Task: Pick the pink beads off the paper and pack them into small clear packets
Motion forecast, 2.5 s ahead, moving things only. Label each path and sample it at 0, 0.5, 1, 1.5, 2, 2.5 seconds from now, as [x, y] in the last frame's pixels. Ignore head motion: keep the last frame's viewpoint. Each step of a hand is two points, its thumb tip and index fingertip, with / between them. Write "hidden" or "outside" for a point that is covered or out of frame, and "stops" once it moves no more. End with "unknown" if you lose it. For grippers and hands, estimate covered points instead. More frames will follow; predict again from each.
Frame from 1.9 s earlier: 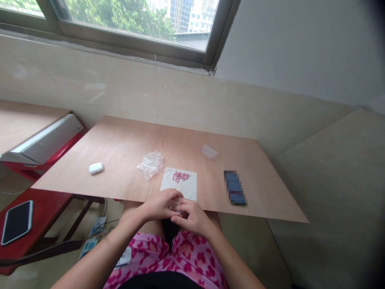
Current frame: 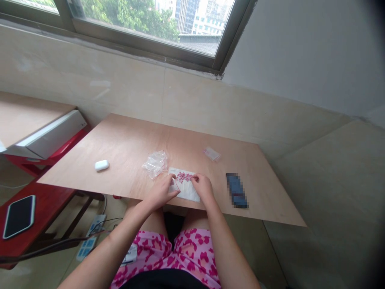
left hand: [178, 191]/[176, 181] [179, 191]/[177, 181] [178, 187]/[177, 179] [178, 188]/[179, 181] [173, 182]/[178, 176] [178, 187]/[181, 182]
right hand: [193, 179]/[191, 180] [184, 180]/[182, 181] [192, 180]/[190, 181] [192, 176]/[190, 177] [190, 181]/[188, 181] [186, 174]/[185, 173]

